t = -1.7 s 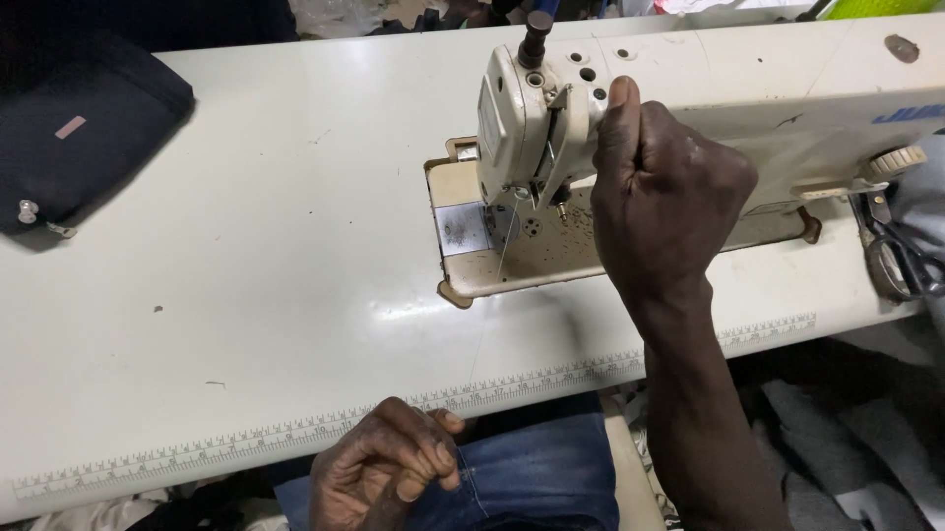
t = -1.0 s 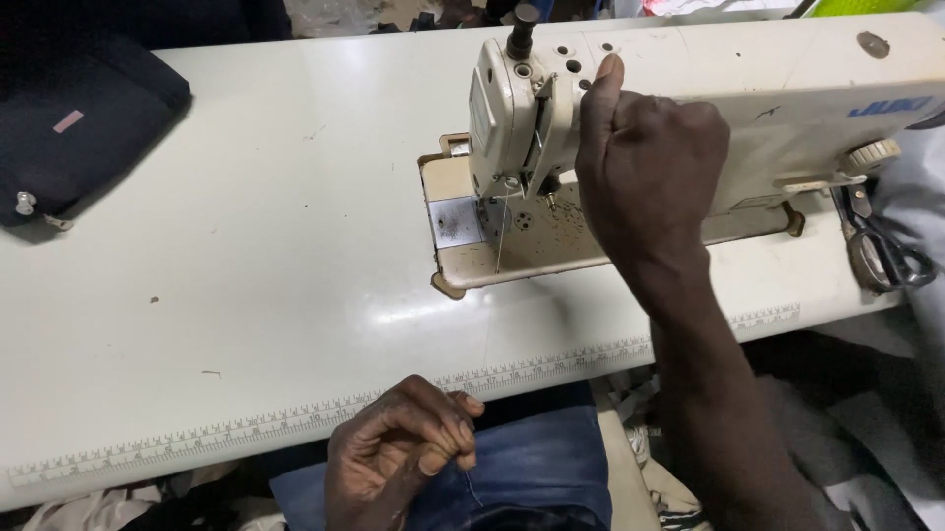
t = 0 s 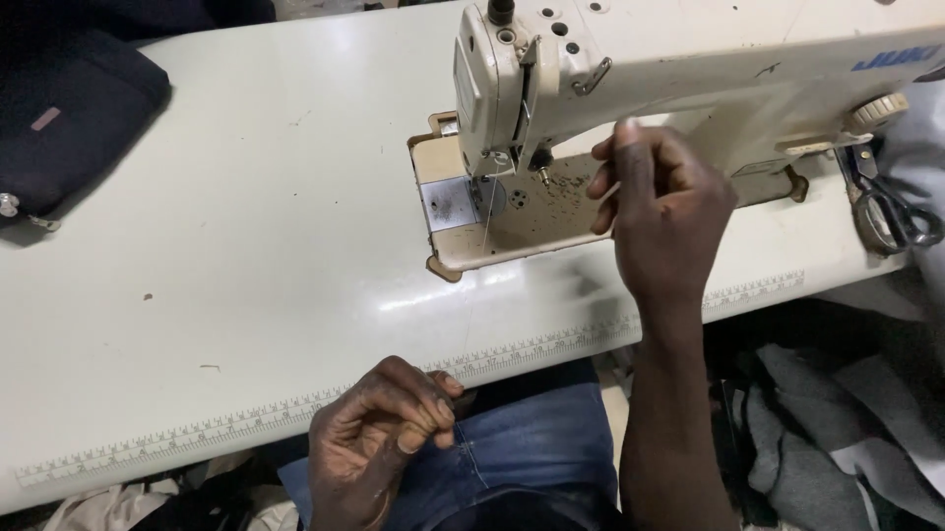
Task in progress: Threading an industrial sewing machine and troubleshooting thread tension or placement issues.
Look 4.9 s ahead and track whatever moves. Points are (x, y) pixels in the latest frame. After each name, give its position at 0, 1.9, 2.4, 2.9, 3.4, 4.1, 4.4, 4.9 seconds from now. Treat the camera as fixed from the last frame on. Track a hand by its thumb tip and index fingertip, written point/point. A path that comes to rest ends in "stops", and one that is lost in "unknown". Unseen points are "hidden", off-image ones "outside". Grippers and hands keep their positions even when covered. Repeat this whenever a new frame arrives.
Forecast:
large black-handled tailor's scissors: (873, 186) (860, 171) (783, 198) (688, 231) (568, 272) (545, 278) (550, 274) (607, 305)
length of thin pale thread: (472, 339) (352, 349) (275, 446) (226, 405) (280, 446) (255, 453) (250, 468) (257, 424)
left hand: (421, 422)/(436, 419) (256, 464)/(263, 467) (233, 525)/(241, 503) (129, 489)/(131, 487) (229, 516)/(244, 511) (220, 491)/(233, 484) (218, 498)/(240, 490) (211, 466)/(231, 461)
right hand: (626, 127)/(598, 159) (860, 183)/(880, 175) unknown

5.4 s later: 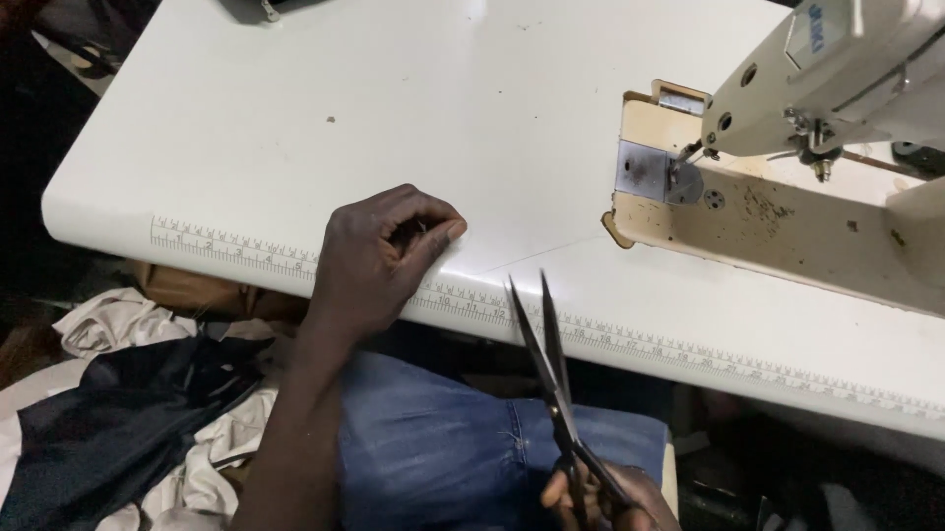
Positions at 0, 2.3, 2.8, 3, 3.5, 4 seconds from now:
large black-handled tailor's scissors: (563, 420) (445, 299) (482, 284) (486, 283) (596, 341) (875, 295)
length of thin pale thread: (517, 260) (543, 212) (505, 228) (507, 228) (484, 220) (550, 229)
left hand: (460, 224)/(456, 229) (421, 232)/(418, 237) (415, 236)/(406, 240) (412, 240)/(402, 240) (420, 240)/(401, 221) (500, 233)/(478, 214)
right hand: (608, 490)/(548, 498) (532, 379)/(441, 392) (542, 358)/(487, 404) (554, 364)/(460, 409) (622, 475)/(586, 426) (867, 373)/(888, 352)

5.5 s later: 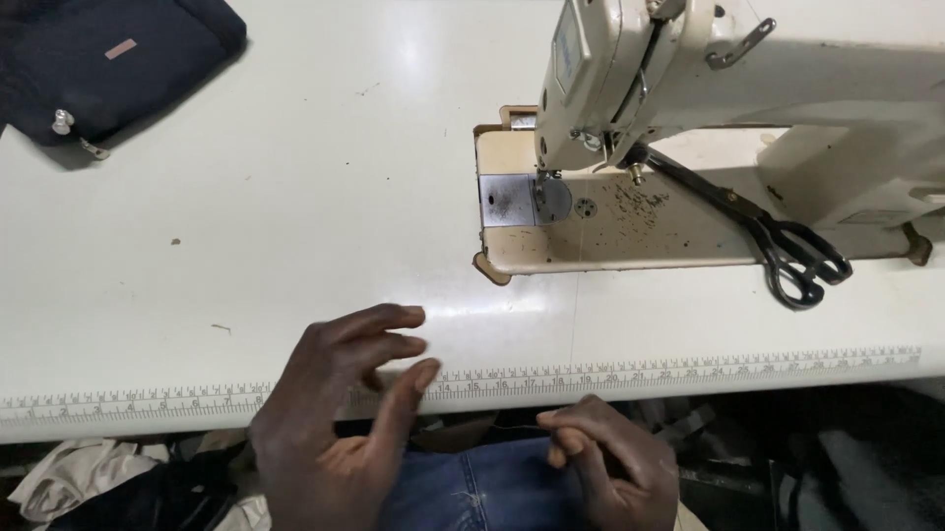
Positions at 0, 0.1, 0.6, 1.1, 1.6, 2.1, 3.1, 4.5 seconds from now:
length of thin pale thread: (569, 369) (578, 362) (618, 380) (568, 430) (617, 418) (507, 377) (475, 309) (446, 355)
left hand: (432, 358)/(422, 346) (540, 357)/(540, 353) (626, 362)/(571, 337) (571, 418)/(522, 425) (541, 418)/(517, 399) (501, 396)/(471, 416) (472, 355)/(440, 392) (409, 373)/(412, 389)
right hand: (568, 422)/(538, 420) (582, 413)/(558, 412) (658, 418)/(659, 401) (632, 447)/(633, 447) (763, 431)/(758, 412) (726, 338)/(732, 326) (670, 139)/(670, 161) outside

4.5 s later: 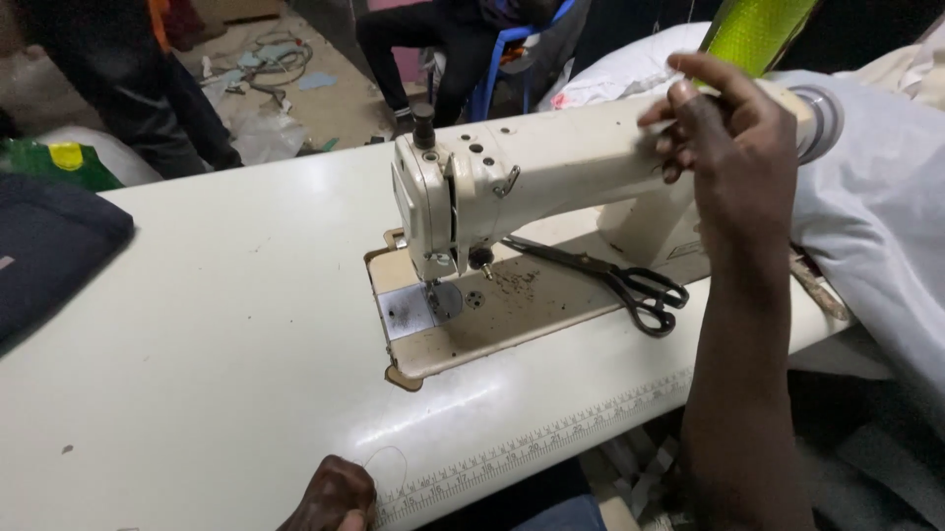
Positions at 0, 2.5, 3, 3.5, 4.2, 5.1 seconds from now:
length of thin pale thread: (387, 469) hidden outside (234, 407) hidden (365, 339)

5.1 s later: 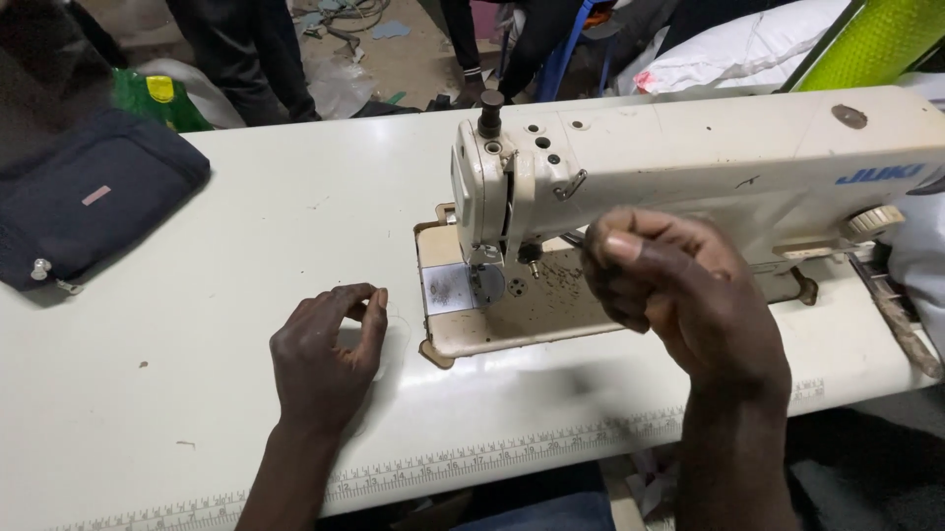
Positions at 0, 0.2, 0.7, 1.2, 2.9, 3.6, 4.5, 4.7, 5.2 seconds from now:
thin pale spool thread: hidden (587, 236) hidden hidden hidden hidden (611, 321) (581, 490) outside
left hand: (378, 295)/(377, 301) (377, 296)/(376, 302) (379, 296)/(377, 289) (378, 292)/(372, 288) (370, 292)/(364, 285) (364, 357)/(296, 282) (549, 416)/(566, 386) (598, 481)/(626, 462) (562, 514)/(554, 509)
right hand: (619, 247)/(617, 273) (613, 296)/(606, 314) (623, 67)/(637, 101) (681, 182)/(687, 195) unknown

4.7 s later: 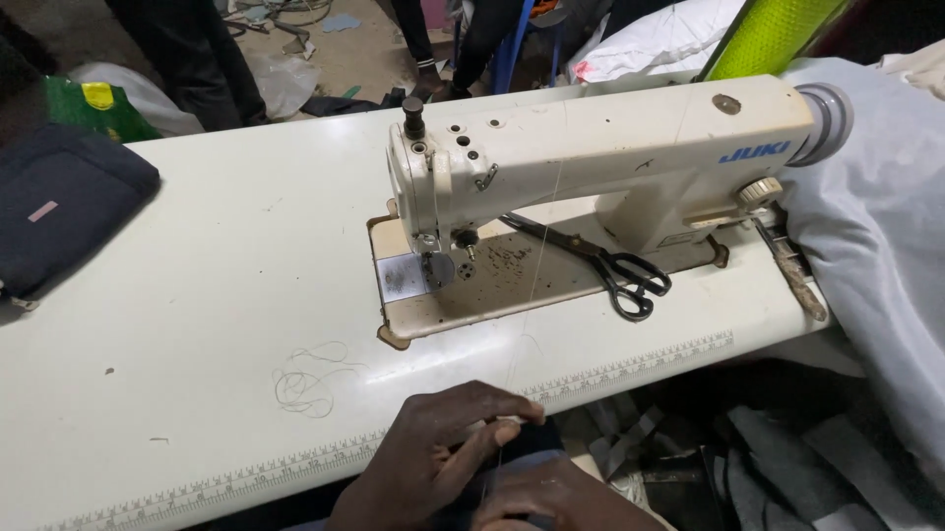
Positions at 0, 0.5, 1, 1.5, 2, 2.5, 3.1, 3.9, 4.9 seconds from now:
large black-handled tailor's scissors: (582, 246) (582, 246) (582, 246) (582, 246) (582, 246) (582, 246) (588, 246) (649, 300) (580, 458)
thin pale spool thread: (502, 435) (530, 476) (502, 475) (513, 372) (539, 358) (567, 341) (551, 358) (554, 361) (514, 343)
left hand: (511, 424)/(536, 408) (491, 458)/(485, 455) (440, 501)/(439, 508) (428, 384)/(417, 341) (511, 362)/(511, 362) (508, 348)/(504, 350) (508, 355)/(508, 356) (509, 354)/(507, 360) (483, 334)/(480, 337)
right hand: (477, 530)/outside (577, 503)/outside (567, 451)/(578, 469) (569, 374)/(571, 378) (570, 354)/(572, 369) (634, 332)/(639, 344) (643, 292)/(646, 266) (701, 348)/(690, 338) (665, 503)/outside

